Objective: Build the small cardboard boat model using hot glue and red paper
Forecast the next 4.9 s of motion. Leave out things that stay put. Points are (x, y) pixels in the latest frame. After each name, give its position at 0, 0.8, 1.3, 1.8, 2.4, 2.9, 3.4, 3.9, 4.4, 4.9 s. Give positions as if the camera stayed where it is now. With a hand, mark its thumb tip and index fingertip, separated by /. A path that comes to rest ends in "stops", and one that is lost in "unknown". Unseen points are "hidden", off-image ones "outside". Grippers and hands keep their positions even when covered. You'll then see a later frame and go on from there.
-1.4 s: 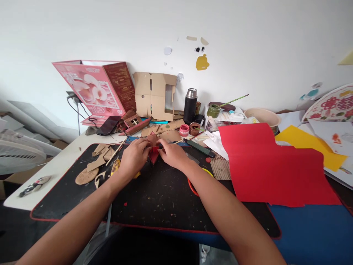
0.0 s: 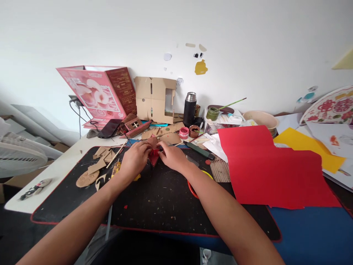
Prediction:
left hand: (149, 148)/(153, 150) (147, 159)/(151, 159) (149, 160)/(152, 160) (150, 160)/(153, 160) (151, 161)/(154, 161) (151, 161)/(153, 161) (146, 158)/(149, 158) (145, 152)/(148, 150) (148, 151)/(151, 149) (148, 151)/(152, 148)

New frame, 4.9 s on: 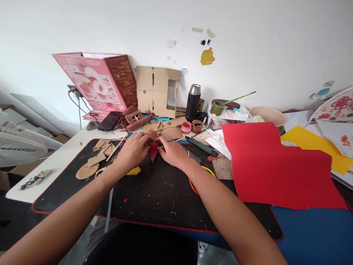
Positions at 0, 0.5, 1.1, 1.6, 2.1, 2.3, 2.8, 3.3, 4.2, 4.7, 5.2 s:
small cardboard boat model with red paper: (153, 149) (153, 148) (152, 146) (152, 146) (150, 144) (150, 144) (154, 144) (154, 143) (148, 133) (147, 138) (147, 137)
scissors with red and yellow handles: (196, 180) (196, 180) (196, 180) (196, 180) (196, 180) (196, 180) (196, 180) (194, 173) (182, 174) (185, 170) (181, 171)
left hand: (148, 145)/(152, 143) (148, 145)/(152, 142) (145, 147)/(143, 145) (140, 151)/(139, 147) (134, 172)/(136, 171) (140, 169)/(140, 163) (153, 144)/(152, 129) (154, 143)/(156, 130) (148, 133)/(152, 121) (148, 137)/(153, 123) (149, 138)/(153, 120)
right hand: (158, 148)/(156, 140) (158, 148)/(156, 140) (158, 148)/(156, 140) (162, 141)/(159, 139) (168, 132)/(165, 132) (172, 125)/(171, 127) (191, 160)/(189, 156) (197, 178)/(193, 168) (188, 164)/(181, 180) (193, 162)/(183, 178) (183, 167)/(172, 158)

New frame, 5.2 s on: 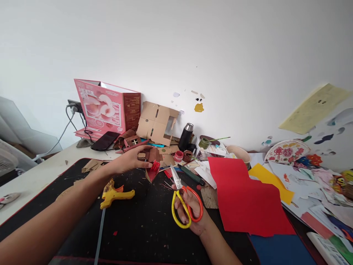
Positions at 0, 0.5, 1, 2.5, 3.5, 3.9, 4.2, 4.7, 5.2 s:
small cardboard boat model with red paper: (153, 164) (151, 166) (151, 169) (152, 174) (153, 175) stops
scissors with red and yellow handles: (183, 197) (183, 193) (182, 194) (171, 198) stops
left hand: (154, 165)/(155, 148) (152, 168)/(156, 149) (153, 170)/(158, 151) (157, 172)/(160, 160) (159, 172)/(160, 162) stops
right hand: (183, 193)/(170, 185) (185, 186)/(172, 188) (188, 190)/(169, 186) (161, 201)/(165, 195) (163, 199)/(167, 196) (164, 199)/(169, 198) (164, 199)/(168, 199) (166, 200)/(167, 197) (167, 199)/(168, 199)

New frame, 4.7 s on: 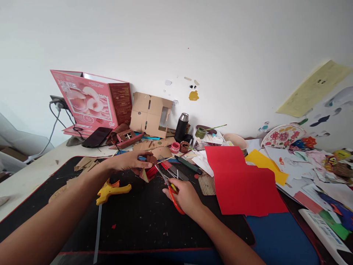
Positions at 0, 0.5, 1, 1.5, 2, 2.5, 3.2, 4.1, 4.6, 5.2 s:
small cardboard boat model with red paper: (149, 169) (149, 169) (148, 168) (146, 164) (148, 163) (151, 154) (157, 155) (155, 156) stops
scissors with red and yellow handles: (170, 188) (170, 188) (177, 186) (176, 185) (177, 190) (177, 192) stops
left hand: (154, 166)/(156, 156) (154, 166)/(156, 156) (153, 166)/(155, 155) (147, 160)/(150, 148) (149, 161)/(152, 145) (151, 150)/(149, 138) (157, 151)/(155, 140) (155, 156)/(155, 139) (156, 157)/(156, 141) (157, 159)/(157, 142)
right hand: (164, 191)/(165, 187) (165, 190)/(165, 189) (166, 185)/(167, 183) (171, 191)/(172, 181) (173, 179)/(169, 179) (161, 145)/(159, 154) (164, 150)/(160, 164) (163, 150)/(160, 165) stops

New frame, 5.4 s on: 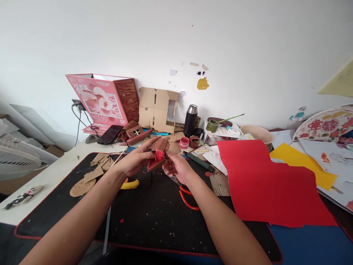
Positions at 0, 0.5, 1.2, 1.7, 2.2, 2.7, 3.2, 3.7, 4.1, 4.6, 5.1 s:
small cardboard boat model with red paper: (158, 155) (154, 153) (155, 153) (154, 152) (147, 150) (141, 146) (151, 152) (157, 155) stops
small thin white stick: hidden (162, 161) (162, 158) (163, 161) (185, 170) (185, 174) (159, 162) (163, 156) stops
left hand: (159, 155)/(162, 137) (156, 152)/(155, 133) (159, 153)/(153, 133) (158, 154)/(154, 134) (151, 152)/(146, 133) (144, 146)/(140, 131) (155, 152)/(151, 135) (159, 155)/(157, 138) (154, 157)/(156, 139) stops
right hand: (165, 147)/(163, 163) (163, 150)/(165, 159) (161, 157)/(163, 157) (164, 155)/(166, 158) (179, 142)/(182, 145) (177, 144)/(180, 151) (163, 157)/(165, 157) (162, 157)/(165, 161) (160, 158)/(165, 162) (162, 154)/(166, 160) (162, 153)/(166, 160)

